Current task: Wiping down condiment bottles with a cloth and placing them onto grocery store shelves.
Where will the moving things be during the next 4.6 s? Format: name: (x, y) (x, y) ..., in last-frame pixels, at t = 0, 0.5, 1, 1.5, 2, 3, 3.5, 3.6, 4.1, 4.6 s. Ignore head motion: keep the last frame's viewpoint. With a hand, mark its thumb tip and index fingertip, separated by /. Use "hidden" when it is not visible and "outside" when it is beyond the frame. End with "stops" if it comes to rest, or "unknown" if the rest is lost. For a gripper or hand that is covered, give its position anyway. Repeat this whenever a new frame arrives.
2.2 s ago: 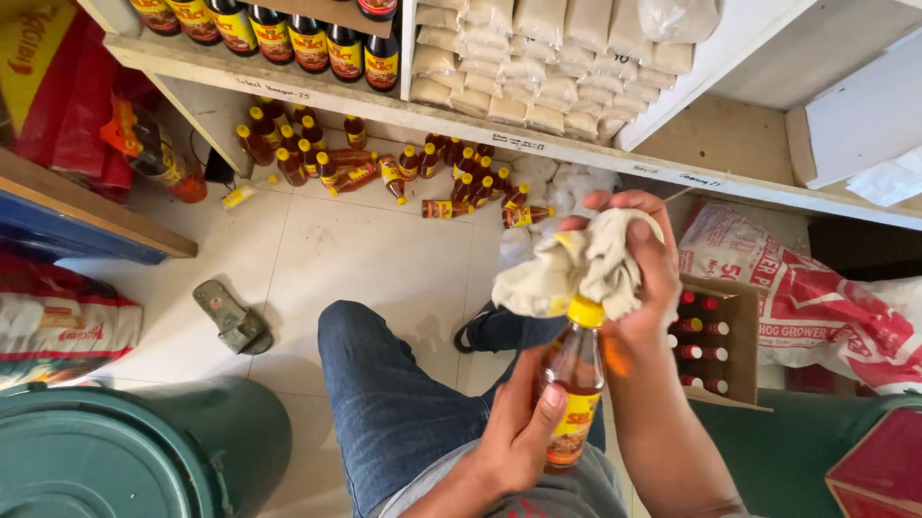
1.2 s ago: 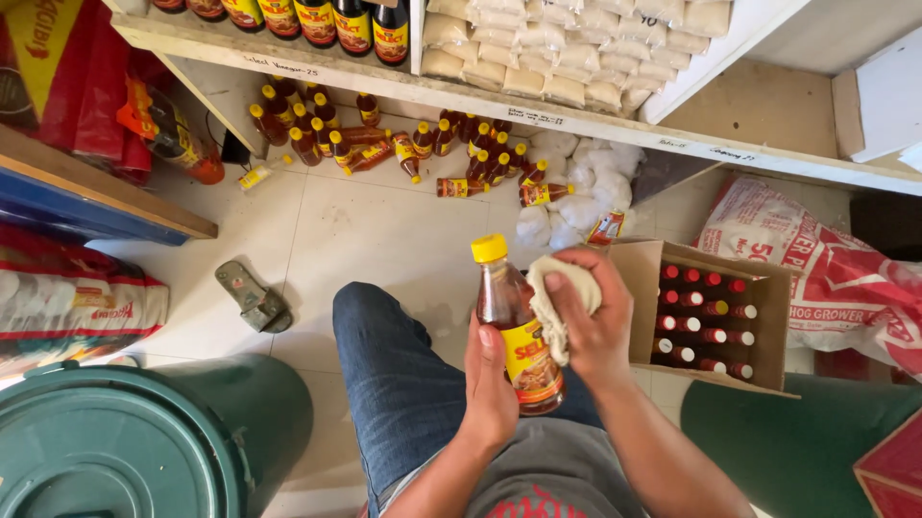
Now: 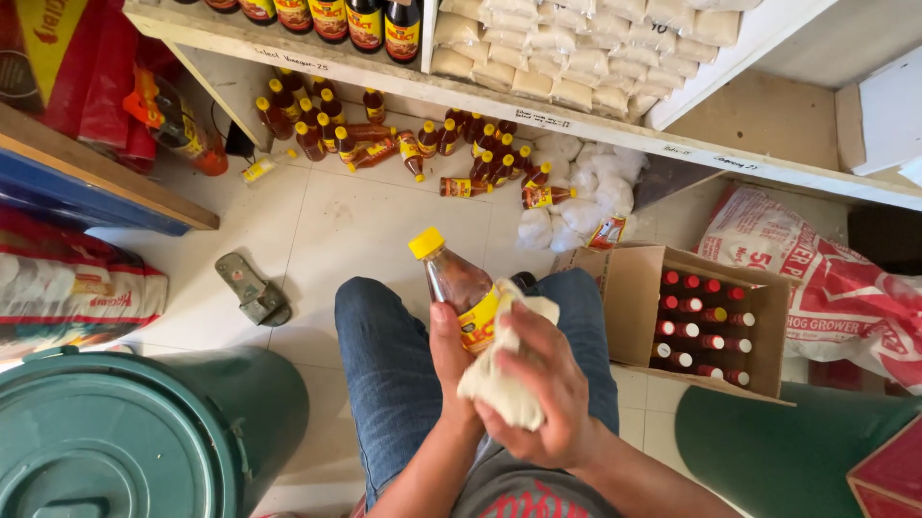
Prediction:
yellow-capped amber sauce bottle: (467, 302) (505, 303) (522, 325) (546, 367) (489, 287) (464, 302) (495, 332) (479, 314) (476, 311) (491, 332)
off-white wiping cloth: (507, 367) (533, 324) (546, 314) (594, 291) (532, 346) (551, 349) (549, 324) (531, 346) (531, 329) (535, 317)
left hand: (436, 314)/(467, 296) (480, 317)/(483, 282) (484, 319)/(453, 267) (516, 347)/(493, 276) (434, 287)/(450, 249) (423, 290)/(486, 265) (463, 336)/(485, 291) (458, 327)/(472, 277) (440, 312)/(462, 281) (433, 303)/(472, 269)
right hand: (481, 399)/(495, 355) (501, 356)/(546, 272) (513, 337)/(554, 251) (619, 302)/(572, 240) (502, 378)/(531, 299) (536, 361)/(561, 330) (539, 318)/(537, 278) (512, 380)/(530, 298) (519, 335)/(525, 280) (543, 310)/(500, 273)

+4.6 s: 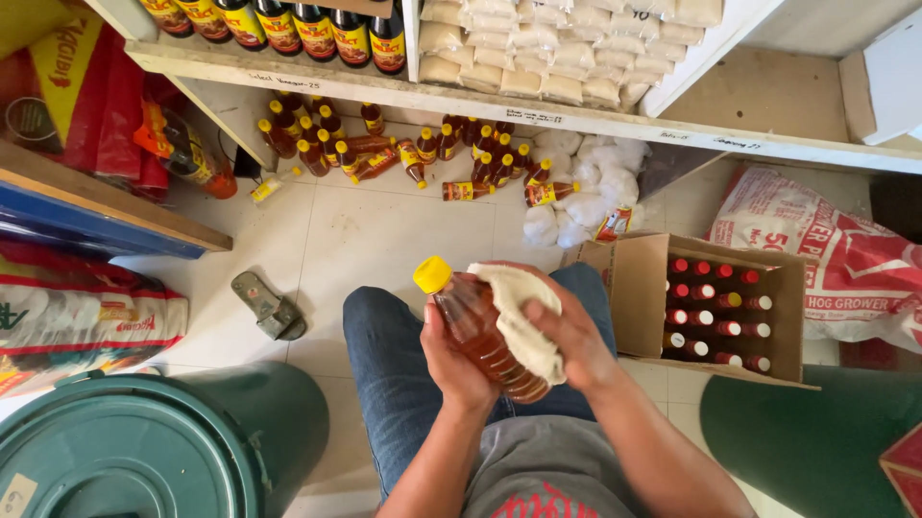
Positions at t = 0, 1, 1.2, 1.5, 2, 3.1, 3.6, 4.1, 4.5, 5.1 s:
yellow-capped amber sauce bottle: (486, 334) (465, 313) (511, 320) (544, 338) (564, 348) (549, 329) (533, 310) (516, 289) (501, 272) (596, 92)
off-white wiping cloth: (524, 317) (524, 346) (548, 324) (587, 300) (602, 291) (577, 285) (612, 293) (565, 296) (528, 332) (663, 176)
left hand: (426, 309)/(463, 274) (420, 308)/(443, 276) (507, 356)/(473, 280) (571, 379)/(499, 286) (565, 398)/(570, 369) (565, 374)/(540, 306) unknown
right hand: (530, 309)/(490, 275) (511, 371)/(528, 302) (512, 354)/(544, 263) (562, 320)/(573, 233) (600, 309)/(596, 221) (546, 297)/(595, 228) (611, 305)/(593, 247) (564, 281)/(562, 253) (559, 278)/(521, 269) (608, 172)/(613, 81)

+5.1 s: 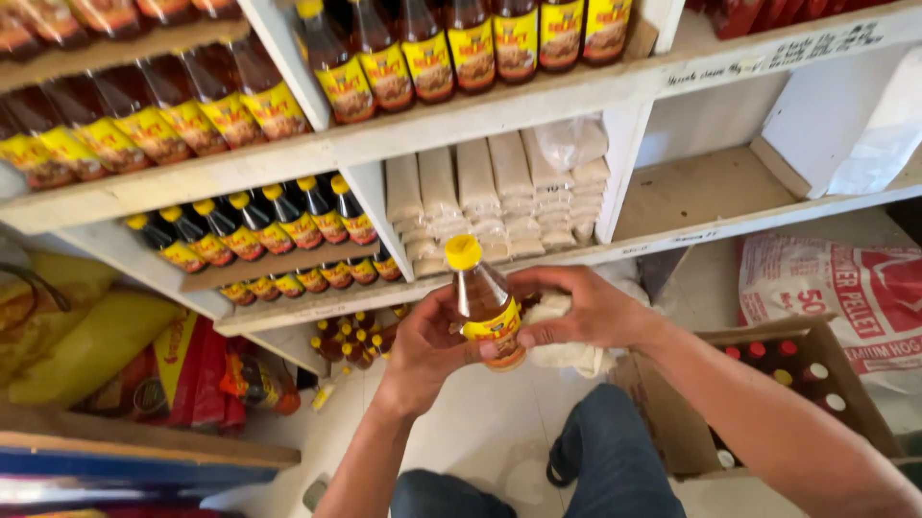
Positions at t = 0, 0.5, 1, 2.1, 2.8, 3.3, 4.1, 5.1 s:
yellow-capped amber sauce bottle: (487, 309) (471, 56) outside outside hidden hidden hidden hidden
yellow-capped amber sauce bottle: (492, 345) (492, 345) (492, 345) (492, 345) (492, 345) (492, 345) (504, 354) (451, 442)
off-white wiping cloth: (565, 337) (539, 108) outside outside (564, 426) hidden hidden (557, 489)
left hand: (507, 358)/(478, 293) (478, 110)/(452, 60) outside (390, 122)/(363, 97) (438, 499)/(435, 501) (476, 456)/(465, 449) (521, 470)/(528, 476) (442, 466)/(422, 439)
right hand: (523, 351)/(503, 289) (494, 102)/(493, 63) outside outside (555, 450)/(558, 419) (518, 402)/(513, 384) (491, 364)/(484, 354) (526, 443)/(515, 433)

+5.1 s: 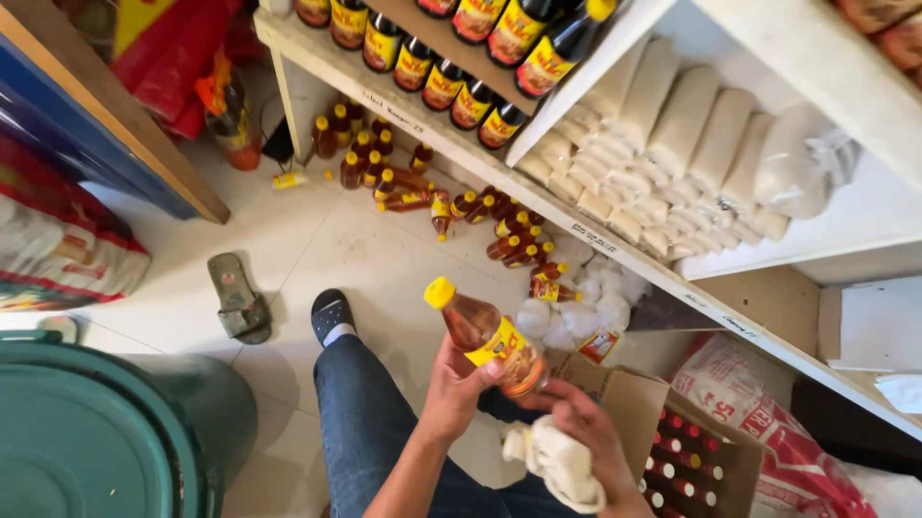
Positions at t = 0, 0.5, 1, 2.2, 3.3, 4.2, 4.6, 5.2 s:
yellow-capped amber sauce bottle: (490, 342) (545, 405) (596, 472) (527, 364) (525, 368) (562, 493) (590, 468) (547, 375)
off-white wiping cloth: (556, 460) (649, 479) (700, 507) outside outside (723, 498) (729, 495) outside
left hand: (503, 370)/(491, 327) (573, 434)/(593, 388) outside/(676, 462) (556, 376)/(604, 386) (540, 386)/(584, 379) outside/(633, 459) outside/(683, 492) (621, 430)/(636, 388)
right hand: (564, 407)/(544, 384) (615, 489)/(640, 422) (704, 478)/(710, 408) outside/(689, 484) outside (700, 494)/(749, 450) (764, 496)/(741, 406) outside/(666, 499)

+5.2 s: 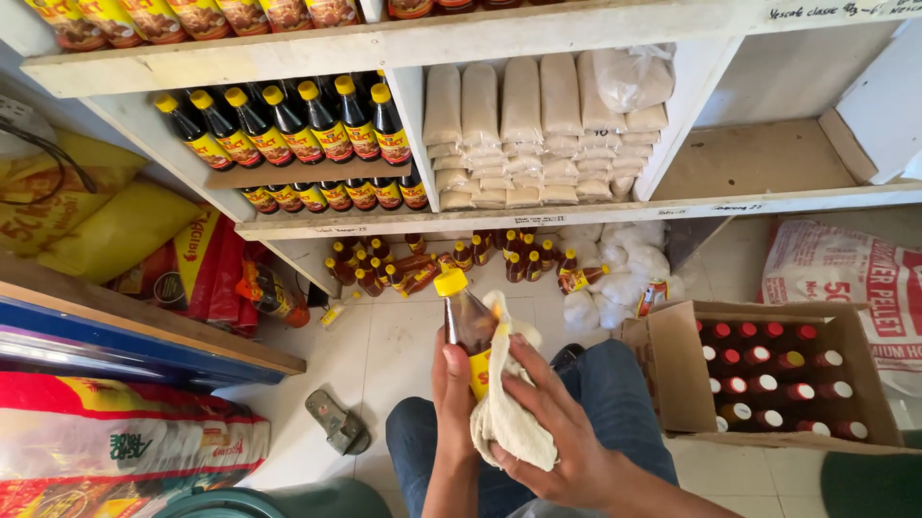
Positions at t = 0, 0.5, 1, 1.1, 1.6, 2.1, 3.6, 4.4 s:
yellow-capped amber sauce bottle: (474, 345) (449, 338) (464, 359) (461, 356) (464, 347) (469, 334) (522, 385) (493, 369)
off-white wiping cloth: (511, 403) (499, 398) (564, 371) (548, 392) (511, 393) (496, 375) (538, 354) (507, 378)
left hand: (449, 352)/(478, 315) (415, 352)/(443, 319) (416, 358)/(458, 331) (426, 357)/(455, 323) (426, 350)/(461, 327) (430, 352)/(471, 315) (469, 372)/(501, 329) (496, 374)/(492, 347)
right hand: (497, 445)/(500, 376) (488, 453)/(485, 380) (563, 382)/(563, 334) (557, 380)/(530, 349) (489, 436)/(503, 374) (482, 413)/(485, 360) (534, 352)/(533, 297) (498, 397)/(513, 345)

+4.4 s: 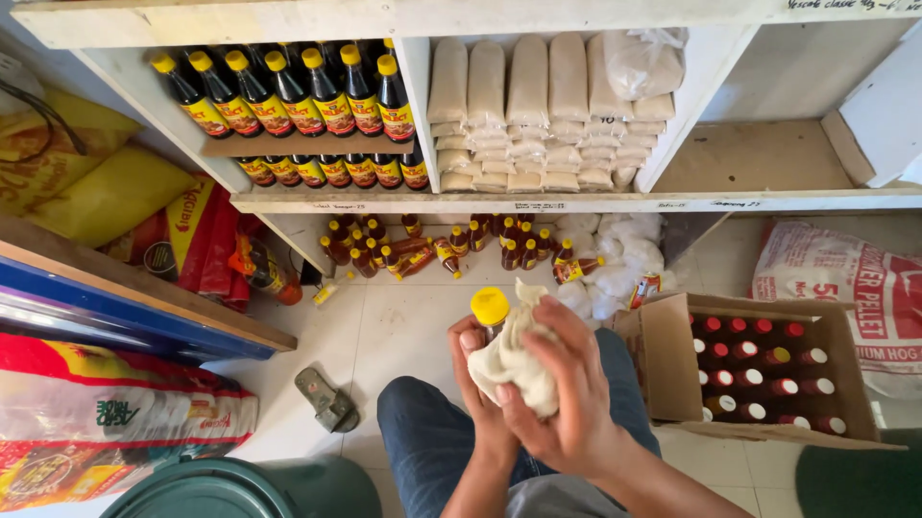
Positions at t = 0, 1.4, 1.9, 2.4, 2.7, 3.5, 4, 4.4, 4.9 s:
yellow-capped amber sauce bottle: (501, 353) (497, 370) (487, 359) (480, 359) (489, 374) (556, 431) (554, 423) (539, 429) (546, 388)
off-white wiping cloth: (519, 363) (539, 351) (534, 369) (535, 425) (561, 360) (593, 342) (575, 343) (561, 364) (568, 322)
left hand: (505, 358)/(501, 331) (433, 338)/(469, 322) (436, 335)/(461, 323) (420, 325)/(474, 315) (424, 328)/(473, 321) (518, 360)/(551, 384) (541, 369)/(546, 389) (517, 362)/(525, 347) (571, 408)/(556, 365)
right hand: (508, 381)/(529, 329) (531, 347)/(518, 321) (523, 376)/(527, 337) (525, 420)/(550, 419) (570, 379)/(567, 335) (580, 365)/(567, 309) (561, 355)/(554, 305) (543, 386)/(541, 342) (555, 342)/(549, 305)

